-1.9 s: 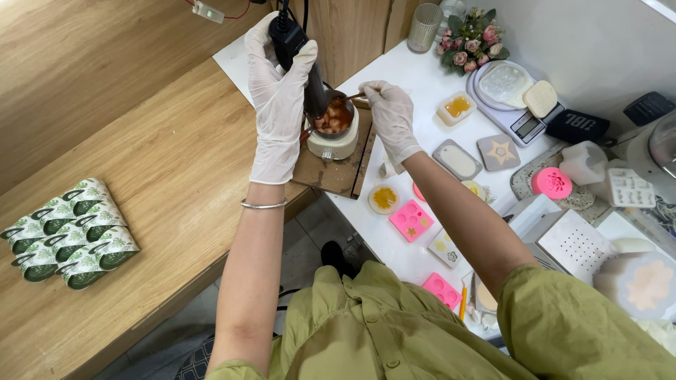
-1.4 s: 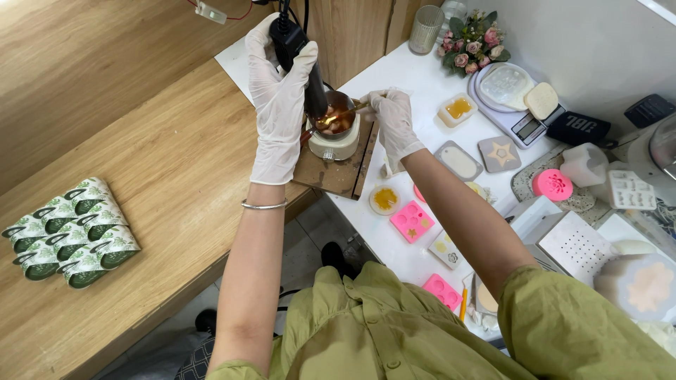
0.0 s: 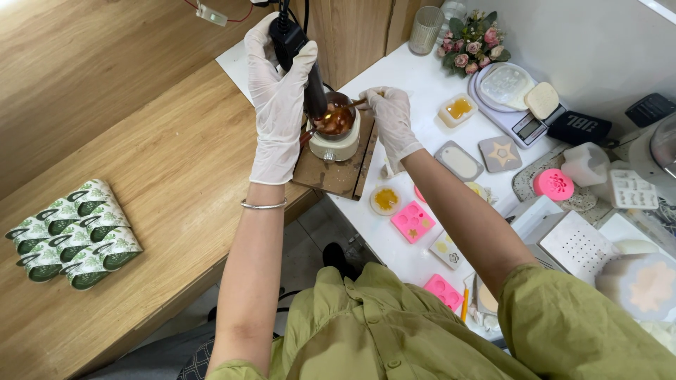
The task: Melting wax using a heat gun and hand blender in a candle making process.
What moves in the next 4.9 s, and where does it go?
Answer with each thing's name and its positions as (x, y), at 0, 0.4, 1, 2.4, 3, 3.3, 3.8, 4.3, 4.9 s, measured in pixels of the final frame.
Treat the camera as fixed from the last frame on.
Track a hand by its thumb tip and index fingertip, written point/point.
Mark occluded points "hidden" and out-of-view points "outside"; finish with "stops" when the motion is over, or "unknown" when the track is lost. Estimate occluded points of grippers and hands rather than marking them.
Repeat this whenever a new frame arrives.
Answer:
gold stirring spoon: (356, 103) (352, 114) (352, 107) (352, 118) (353, 117) (354, 112) (352, 118) (352, 117) (352, 123)
right hand: (368, 95)/(361, 96) (366, 102)/(357, 108) (364, 94)/(357, 98) (356, 116)/(363, 117) (364, 119)/(364, 118) (358, 125)/(363, 122) (359, 122)/(365, 122) (352, 124)/(354, 125) (354, 127)/(358, 127)

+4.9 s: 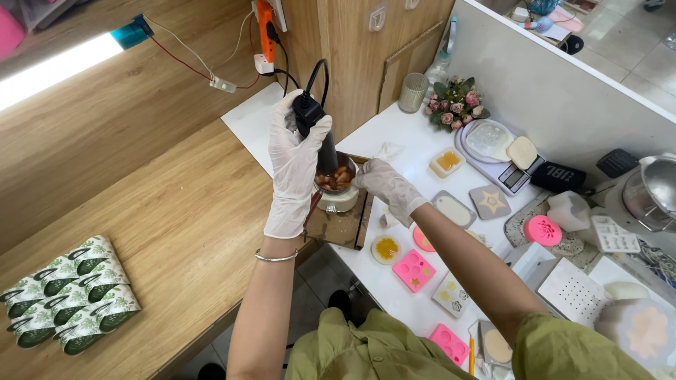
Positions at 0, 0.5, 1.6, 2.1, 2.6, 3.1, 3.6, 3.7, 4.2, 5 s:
gold stirring spoon: (353, 178) (356, 162) (355, 162) (351, 172) (351, 168) (354, 163) (354, 164) (354, 165) (353, 163) (352, 171)
right hand: (355, 182)/(358, 181) (363, 175)/(366, 175) (363, 167)/(365, 169) (354, 181)/(356, 181) (357, 182)/(360, 182) (361, 172)/(362, 170) (362, 172)/(364, 172) (364, 172)/(366, 171) (361, 170)/(365, 169) (353, 186)/(358, 185)

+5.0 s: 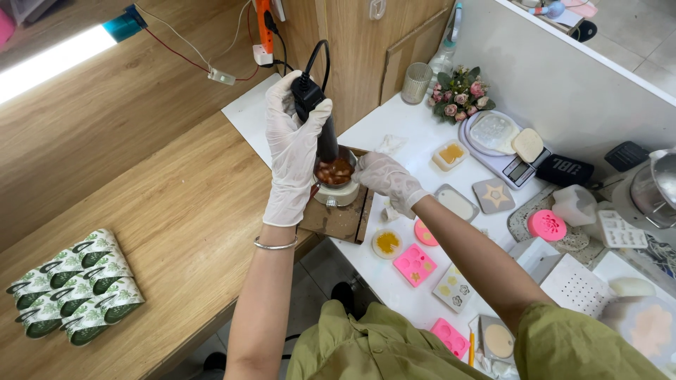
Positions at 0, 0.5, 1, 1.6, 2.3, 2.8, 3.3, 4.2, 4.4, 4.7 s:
right hand: (355, 176)/(360, 175) (360, 164)/(367, 164) (353, 168)/(356, 170) (359, 166)/(366, 165) (362, 163)/(370, 164) (360, 159)/(365, 160) (356, 163)/(362, 164) (349, 179)/(355, 178) (355, 164)/(357, 168) (359, 170)/(363, 168)

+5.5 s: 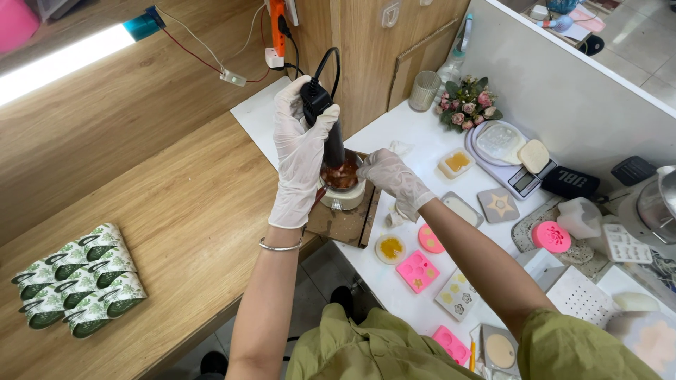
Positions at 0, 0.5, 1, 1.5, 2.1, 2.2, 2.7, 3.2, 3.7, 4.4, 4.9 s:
black heat gun: (324, 122) (325, 123) (327, 124) (325, 124) (324, 123) (324, 122) (325, 123) (327, 124) (326, 124) (321, 121) (211, 137)
gold stirring spoon: (358, 165) (357, 167) (360, 166) (362, 163) (361, 166) (357, 168) (360, 171) (360, 170) (362, 169) (362, 163) (354, 179)
left hand: (337, 110)/(309, 81) (337, 110)/(310, 80) (338, 112)/(310, 81) (337, 112)/(308, 82) (335, 110)/(306, 81) (335, 111)/(306, 82) (335, 111)/(306, 81) (336, 112)/(308, 82) (337, 113)/(310, 83) (332, 112)/(308, 82) (216, 124)/(178, 105)

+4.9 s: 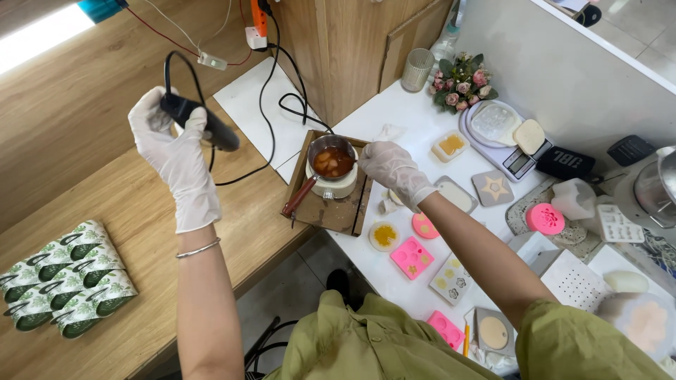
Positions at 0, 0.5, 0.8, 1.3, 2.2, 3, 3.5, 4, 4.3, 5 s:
black heat gun: (201, 122) (211, 162) (206, 167) (216, 169) (286, 195) stops
gray square silicone mold: (493, 331) (493, 331) (493, 331) (493, 331) (493, 331) (493, 331) (519, 366) outside outside outside
round beige wax disc: (493, 331) (493, 331) (493, 331) (493, 331) (493, 331) (493, 331) (521, 366) outside outside outside
left hand: (204, 110)/(161, 91) (192, 156)/(168, 158) (168, 175)/(157, 177) (180, 191)/(190, 196) (226, 242)/(218, 226) (512, 350)/(490, 331) (525, 356)/(503, 329) (537, 360)/(529, 361) (557, 369)/(551, 366) outside
right hand: (362, 162)/(366, 163) (349, 157)/(353, 146) (410, 177)/(423, 160) (447, 310)/(447, 298) outside outside outside outside outside outside

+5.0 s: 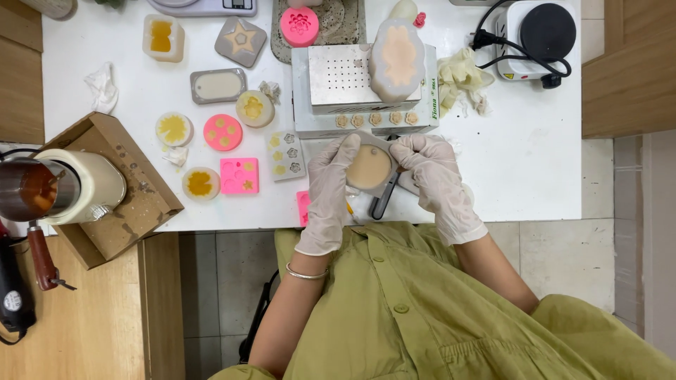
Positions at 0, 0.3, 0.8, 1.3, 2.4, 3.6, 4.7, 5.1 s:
gray square silicone mold: (369, 166) (374, 163) (377, 162) (380, 161) (359, 148) (364, 139) (359, 146) (356, 145)
round beige wax disc: (369, 167) (374, 164) (377, 163) (380, 161) (359, 149) (366, 141) (370, 147) (365, 150)
left hand: (352, 139)/(358, 136) (357, 140)/(363, 139) (355, 140)/(361, 144) (356, 139)/(363, 137) (329, 133)/(334, 131) (346, 160)/(353, 158) (353, 162)/(359, 159) (339, 154)/(338, 136)
right hand: (397, 145)/(395, 155) (404, 142)/(400, 147) (407, 139)/(404, 142) (411, 137)/(409, 134) (383, 160)/(382, 158) (392, 153)/(410, 117) (364, 169)/(377, 120) (361, 171)/(370, 125)

